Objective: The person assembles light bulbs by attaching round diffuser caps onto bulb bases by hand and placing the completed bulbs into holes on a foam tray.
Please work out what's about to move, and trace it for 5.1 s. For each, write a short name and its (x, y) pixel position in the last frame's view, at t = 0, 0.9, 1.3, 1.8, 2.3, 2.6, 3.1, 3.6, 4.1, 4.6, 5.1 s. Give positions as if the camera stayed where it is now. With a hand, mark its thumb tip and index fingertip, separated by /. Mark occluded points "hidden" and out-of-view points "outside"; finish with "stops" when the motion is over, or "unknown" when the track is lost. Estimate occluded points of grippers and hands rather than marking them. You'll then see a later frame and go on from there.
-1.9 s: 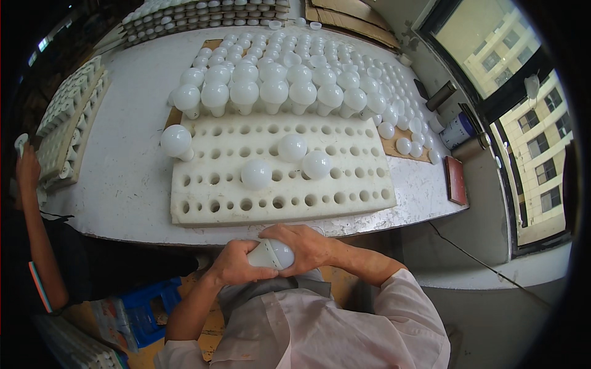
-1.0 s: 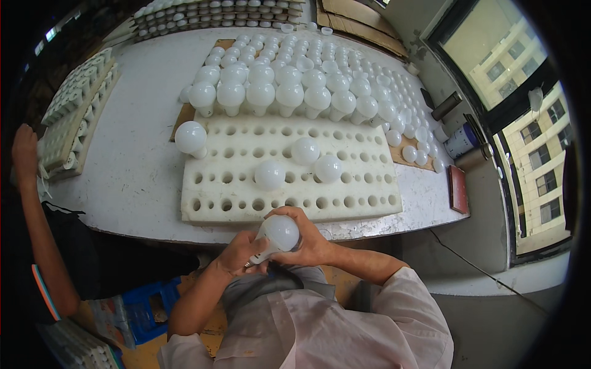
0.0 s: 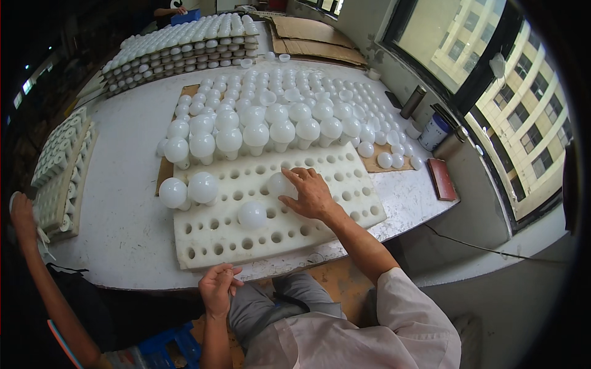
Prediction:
white round diffuser cap: (282, 184) (331, 176) (367, 175) (366, 170) (371, 173) (373, 174) (373, 176) (373, 175) (372, 176) (364, 188) (308, 261)
white bulb base: hidden hidden hidden hidden hidden hidden (20, 209) (20, 209) (146, 221) (133, 255) (285, 269)
left hand: (227, 272)/(230, 267) (230, 276)/(231, 272) (176, 272)/(177, 266) (171, 257)/(178, 248) (171, 266)/(180, 254) (174, 268)/(181, 256) (178, 267)/(183, 258) (163, 268)/(151, 259) (148, 236)/(139, 219) (152, 261)/(142, 248) (285, 296)/(281, 268)
right hand: (283, 199)/(285, 170) (331, 194)/(340, 163) (360, 177)/(368, 163) (362, 176)/(371, 159) (368, 177)/(374, 163) (371, 177)/(378, 162) (369, 178)/(377, 163) (368, 177)/(376, 162) (369, 179)/(378, 163) (353, 205)/(366, 170) (308, 286)/(298, 243)

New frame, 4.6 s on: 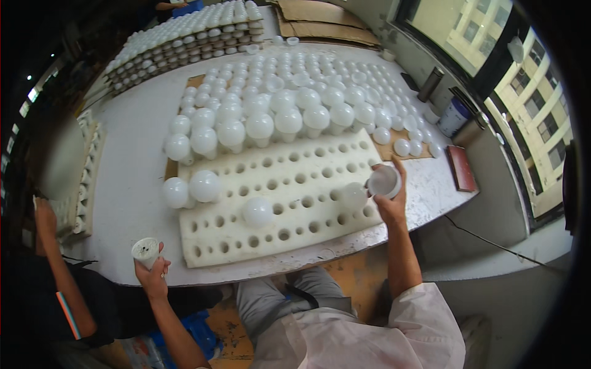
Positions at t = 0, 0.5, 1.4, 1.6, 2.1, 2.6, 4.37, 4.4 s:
white round diffuser cap: (384, 182) (322, 261) (303, 282) (306, 287) (293, 263) (271, 175) (244, 177) (244, 177)
white bulb base: (146, 252) (290, 277) (282, 288) (283, 291) (267, 290) (241, 208) hidden hidden
white round diffuser cap: (258, 212) (258, 212) (258, 212) (258, 212) (258, 212) (258, 212) (400, 165) (401, 165)
left hand: (163, 258)/(154, 245) (294, 298)/(292, 268) (294, 301)/(290, 282) (298, 300)/(293, 286) (277, 269)/(291, 270) (268, 272)/(288, 268) (215, 244)/(217, 241) (214, 243)/(217, 240)
right hand: (371, 202)/(387, 163) (319, 288)/(310, 244) (301, 301)/(284, 263) (296, 302)/(283, 271) (288, 286)/(283, 243) (266, 199)/(274, 151) (416, 165)/(392, 151) (416, 166)/(392, 152)

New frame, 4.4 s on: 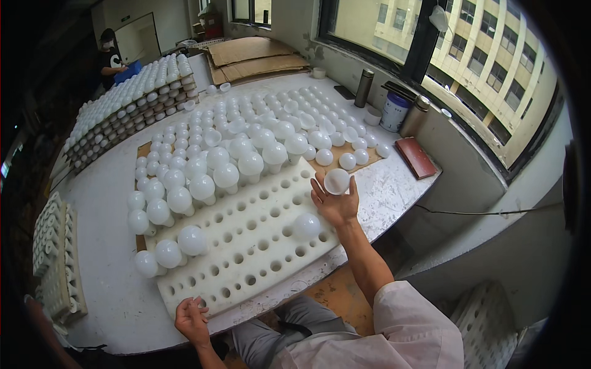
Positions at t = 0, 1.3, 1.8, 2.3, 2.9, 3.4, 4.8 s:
white round diffuser cap: (337, 181) (334, 186) (333, 187) (331, 188) (332, 190) (300, 250) (272, 320)
white bulb base: hidden hidden hidden hidden (134, 281) (190, 333) (226, 333)
left hand: (189, 302)/(192, 299) (151, 317)/(176, 295) (175, 310)/(187, 300) (170, 319)/(162, 310) (145, 291)/(126, 279) (206, 347)/(193, 323) (273, 337)/(261, 321)
right hand: (354, 176)/(327, 171) (346, 179)/(332, 171) (344, 182)/(333, 171) (332, 186)/(333, 172) (333, 191)/(334, 175) (301, 274)/(291, 226) (279, 336)/(252, 307)

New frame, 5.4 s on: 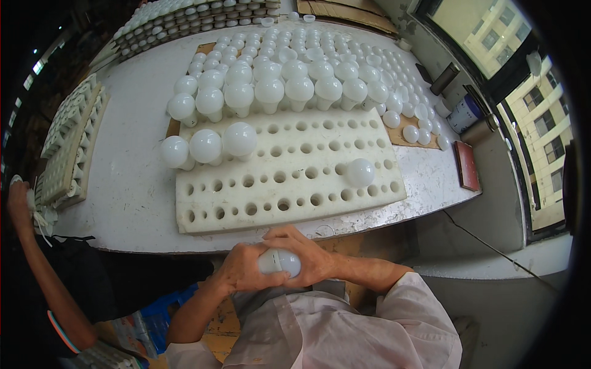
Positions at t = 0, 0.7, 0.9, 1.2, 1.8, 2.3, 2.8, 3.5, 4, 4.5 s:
white round diffuser cap: (288, 264) (282, 227) (313, 160) (277, 133) stops
white bulb base: (268, 262) (266, 249) (294, 164) hidden hidden hidden hidden hidden hidden hidden
white round diffuser cap: (359, 173) (359, 173) (359, 173) (359, 173) (379, 153) (384, 153) (334, 203) (299, 237) (315, 209) (350, 193)
white bulb base: hidden hidden hidden hidden hidden (148, 188) (148, 188) (148, 188) (148, 188) (146, 167)
left hand: (286, 277)/(273, 257) (257, 222)/(287, 232) (256, 233)/(274, 228) (260, 246)/(265, 236) (237, 234)/(240, 230) (228, 235)/(228, 229) (270, 219)/(273, 209) (288, 224)/(290, 218) (212, 283)/(215, 276) (160, 182)/(148, 162)
right hand: (280, 279)/(268, 243) (278, 255)/(279, 207) (292, 187)/(314, 136) (288, 154)/(297, 106) (376, 153)/(376, 137) (393, 151)/(385, 138) (360, 190)/(321, 185) (311, 227)/(282, 219) (310, 236)/(308, 183) (339, 210)/(353, 171)

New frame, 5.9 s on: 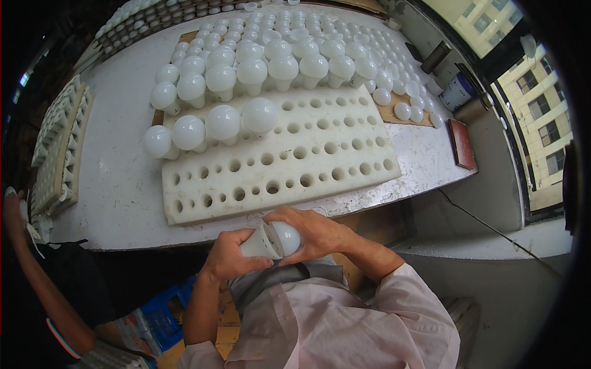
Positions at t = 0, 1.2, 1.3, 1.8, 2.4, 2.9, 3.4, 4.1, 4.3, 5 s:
white round diffuser cap: (285, 238) (290, 264) (291, 262) (323, 150) (297, 110) stops
white bulb base: (260, 244) (269, 260) (271, 261) (308, 161) hidden hidden hidden hidden hidden hidden
left hand: (271, 265)/(267, 241) (279, 260)/(279, 253) (278, 256)/(279, 251) (268, 217)/(277, 210) (221, 201)/(220, 197) (224, 217)/(220, 218) (222, 212)/(218, 213) (223, 201)/(222, 199) (227, 200)/(226, 198) (154, 209)/(150, 203)
right hand: (285, 263)/(266, 217) (279, 273)/(267, 252) (278, 271)/(266, 249) (302, 171)/(322, 128) (376, 90)/(390, 75) (367, 53)/(374, 52) (362, 72)/(365, 72) (379, 82)/(382, 71) (388, 80)/(388, 76) (379, 92)/(390, 77)

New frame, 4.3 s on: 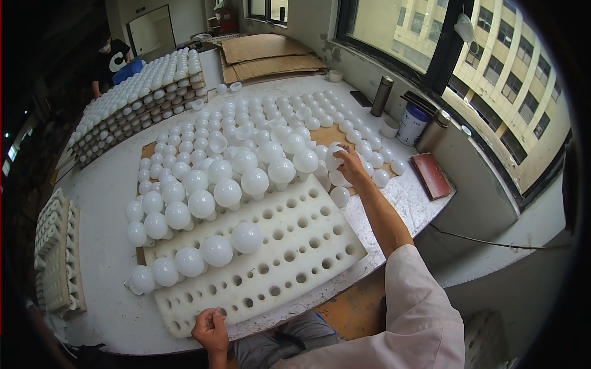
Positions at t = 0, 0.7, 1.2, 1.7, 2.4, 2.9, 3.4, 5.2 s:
white round diffuser cap: (336, 158) (338, 158) (376, 186) (313, 276) (290, 321) (286, 334) (290, 343) (285, 215)
white bulb base: (132, 287) (132, 287) (137, 283) (190, 345) (261, 339) (261, 345) (264, 353) hidden
left hand: (215, 313)/(214, 311) (157, 325)/(153, 320) (141, 291)/(127, 277) (209, 357)/(199, 331) (272, 356)/(267, 333) (274, 360)/(268, 340) (279, 361)/(274, 346) (157, 284)/(141, 269)
right hand: (335, 153)/(335, 146) (330, 169)/(337, 149) (374, 187)/(382, 171) (316, 304)/(298, 259) (284, 350)/(261, 320) (281, 355)/(256, 328) (277, 358)/(256, 345) (370, 212)/(374, 188)

